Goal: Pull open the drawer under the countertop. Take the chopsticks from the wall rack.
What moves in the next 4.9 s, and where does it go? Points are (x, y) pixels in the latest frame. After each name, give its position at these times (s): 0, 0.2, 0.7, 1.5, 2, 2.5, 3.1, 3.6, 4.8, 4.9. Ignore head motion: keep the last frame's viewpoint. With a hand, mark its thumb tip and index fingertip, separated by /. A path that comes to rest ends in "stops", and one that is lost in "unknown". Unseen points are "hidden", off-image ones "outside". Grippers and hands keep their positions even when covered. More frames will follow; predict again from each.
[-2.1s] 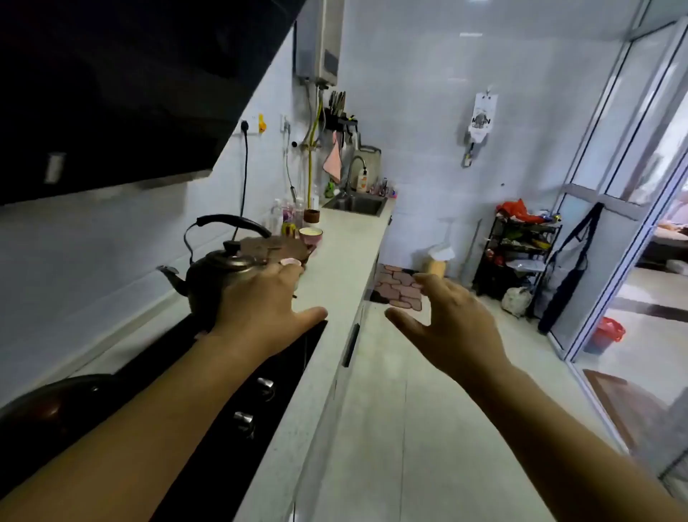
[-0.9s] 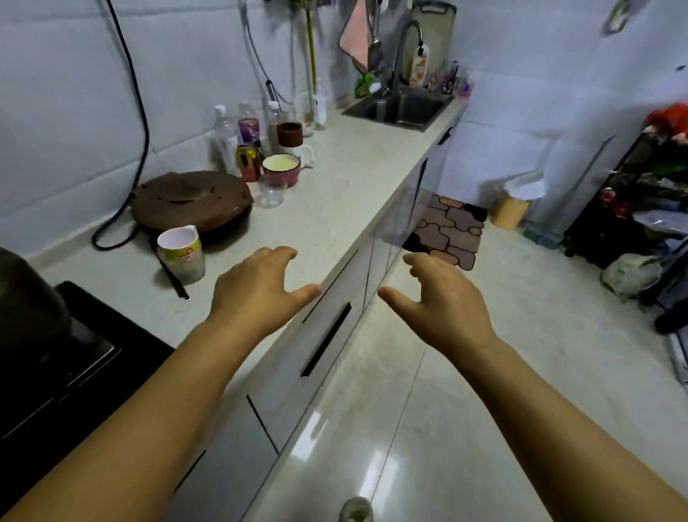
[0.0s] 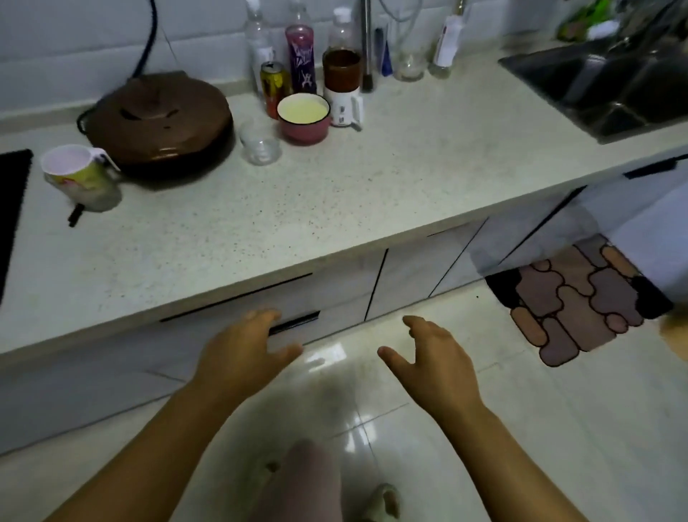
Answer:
pull-out dish drawer with wire rack: (242, 305) (242, 305) (242, 305) (242, 305) (269, 301) (286, 305) (289, 314) (285, 334) (465, 307) (465, 307)
left hand: (304, 343)/(279, 304) (312, 341)/(283, 308) (304, 301)/(274, 285) (310, 300)/(268, 274) (297, 279)/(274, 262) (277, 277)/(266, 258) (292, 294)/(279, 265) (315, 342)/(302, 325) (530, 261)/(497, 246) (590, 226)/(555, 210)
right hand: (378, 344)/(404, 309) (360, 332)/(377, 301) (336, 275)/(337, 248) (328, 274)/(307, 248) (307, 257)/(300, 247) (318, 255)/(298, 243) (311, 283)/(294, 255) (327, 341)/(331, 327) (563, 255)/(558, 243) (623, 227)/(618, 216)

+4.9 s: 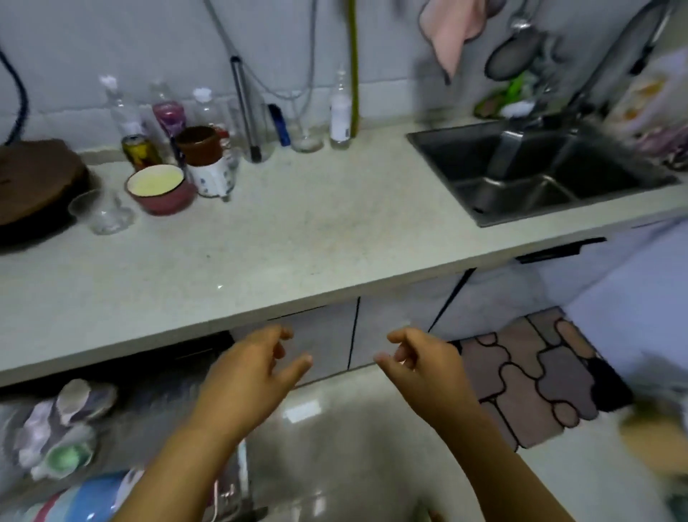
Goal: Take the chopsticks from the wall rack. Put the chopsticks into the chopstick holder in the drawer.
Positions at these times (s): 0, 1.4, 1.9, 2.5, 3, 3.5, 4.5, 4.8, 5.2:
bunch of multicolored chopsticks: hidden outside outside outside outside outside outside outside (445, 188)
left hand: (313, 354)/(297, 325) outside outside outside outside outside outside outside (382, 179)/(411, 177)
right hand: (375, 352)/(385, 334) outside outside outside outside outside outside outside (462, 71)/(442, 47)

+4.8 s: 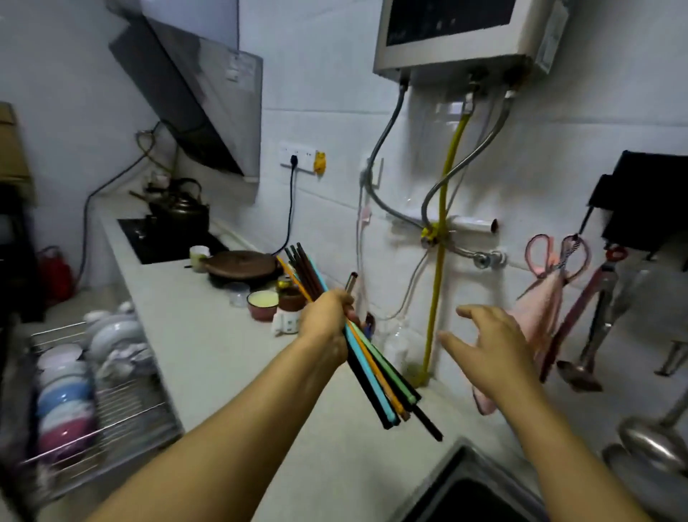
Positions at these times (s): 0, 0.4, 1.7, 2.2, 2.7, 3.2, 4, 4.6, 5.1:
bunch of multicolored chopsticks: (349, 339) (101, 359) (0, 264) (61, 280) (106, 350) (127, 384) (137, 395) (130, 393) (129, 391)
left hand: (352, 302)/(346, 303) (119, 329)/(97, 331) (26, 262)/(15, 266) (84, 289)/(78, 288) (98, 339)/(119, 320) (129, 388)/(138, 387) (135, 405)/(152, 397) (123, 409)/(148, 387) (104, 415)/(146, 386)
right hand: (439, 329)/(455, 305) (207, 322)/(231, 305) (7, 276)/(44, 274) (61, 310)/(79, 305) (100, 372)/(114, 368) (126, 399)/(139, 396) (131, 409)/(153, 403) (125, 411)/(154, 399) (127, 407)/(158, 397)

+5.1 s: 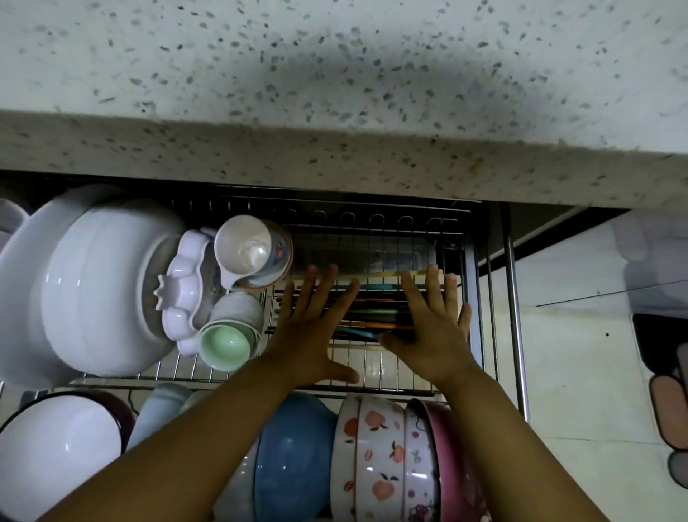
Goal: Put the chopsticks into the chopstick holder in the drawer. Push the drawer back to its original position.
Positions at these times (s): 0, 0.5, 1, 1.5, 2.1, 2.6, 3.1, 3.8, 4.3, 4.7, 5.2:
pull-out dish drawer with wire rack: (274, 366) (274, 366) (274, 366) (274, 366) (274, 366) (274, 366) (274, 366) (274, 366) (274, 366) (274, 366) (252, 371)
bunch of multicolored chopsticks: (368, 315) (368, 313) (365, 314) (366, 314) (366, 312) (368, 314) (368, 320) (369, 317) (352, 352) stops
left hand: (358, 376)/(354, 278) (346, 384)/(347, 293) (350, 363)/(336, 299) (344, 361)/(326, 289) (359, 334)/(323, 267) (349, 322)/(318, 263) (351, 359)/(325, 276) (373, 357)/(352, 277) (303, 412)/(301, 345) outside outside
right hand: (376, 330)/(404, 266) (385, 331)/(407, 272) (371, 343)/(399, 291) (394, 319)/(432, 293) (406, 288)/(445, 262) (411, 285)/(437, 257) (419, 300)/(434, 275) (419, 313)/(428, 286) (378, 394)/(394, 339) outside outside

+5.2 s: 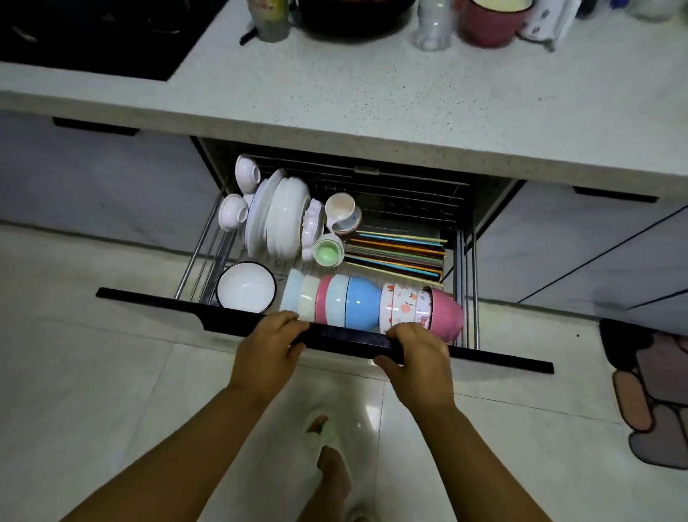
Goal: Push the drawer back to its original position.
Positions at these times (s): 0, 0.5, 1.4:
pull-out dish drawer with wire rack: (331, 280) (337, 247) (331, 127)
left hand: (300, 350)/(307, 327) (311, 293)/(318, 274) (339, 91)/(341, 82)
right hand: (374, 356)/(385, 338) (386, 296)/(397, 279) (408, 99)/(424, 87)

